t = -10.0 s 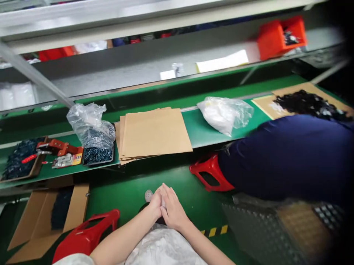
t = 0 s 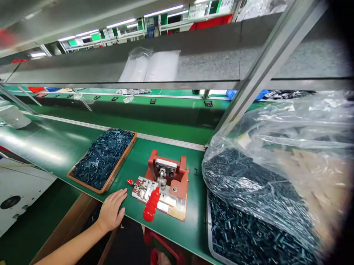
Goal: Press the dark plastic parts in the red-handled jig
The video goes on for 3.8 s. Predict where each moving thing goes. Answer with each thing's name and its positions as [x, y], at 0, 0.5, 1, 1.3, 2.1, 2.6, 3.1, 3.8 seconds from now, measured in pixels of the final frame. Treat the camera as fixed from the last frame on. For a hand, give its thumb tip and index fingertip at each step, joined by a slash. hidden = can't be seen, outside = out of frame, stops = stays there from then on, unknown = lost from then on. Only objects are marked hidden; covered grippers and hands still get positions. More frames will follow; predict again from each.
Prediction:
red plastic stool: [163, 250] outside outside stops
dark blue plastic part: hidden hidden hidden hidden hidden hidden [97, 186] [164, 262]
left hand: [123, 208]/[128, 195] [124, 205]/[128, 194] [123, 207]/[127, 200] [124, 207]/[128, 200] [101, 197]/[104, 193] [94, 171]/[96, 168] [98, 182]/[102, 180] outside/[165, 259]

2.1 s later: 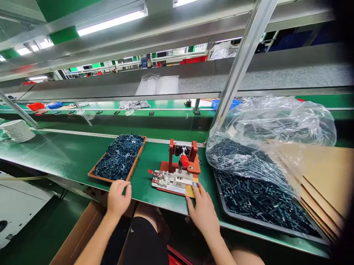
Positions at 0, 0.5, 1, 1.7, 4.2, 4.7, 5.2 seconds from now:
dark blue plastic part: hidden hidden [127, 174] [190, 232] outside outside outside
left hand: [129, 185]/[130, 183] [120, 164]/[119, 164] [129, 170]/[129, 171] [191, 235]/[190, 234] outside unknown
right hand: [189, 196]/[192, 185] [191, 198]/[193, 185] [193, 201]/[195, 190] [192, 240]/[189, 239] [218, 182]/[211, 177] [195, 166]/[196, 163] [200, 178]/[197, 175]

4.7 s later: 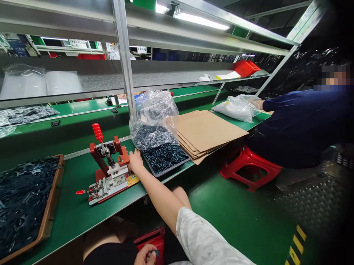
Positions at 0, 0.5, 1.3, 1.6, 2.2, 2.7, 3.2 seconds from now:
dark blue plastic part: [157, 251] [156, 253] [110, 196] [111, 189] [111, 183] [115, 181] [116, 180]
small dark plastic piece: hidden [134, 166] [135, 177] [135, 177] [133, 178] stops
right hand: [129, 159]/[130, 156] [136, 167]/[133, 166] [134, 179]/[133, 176] [135, 178]/[134, 177] [133, 179]/[133, 178] stops

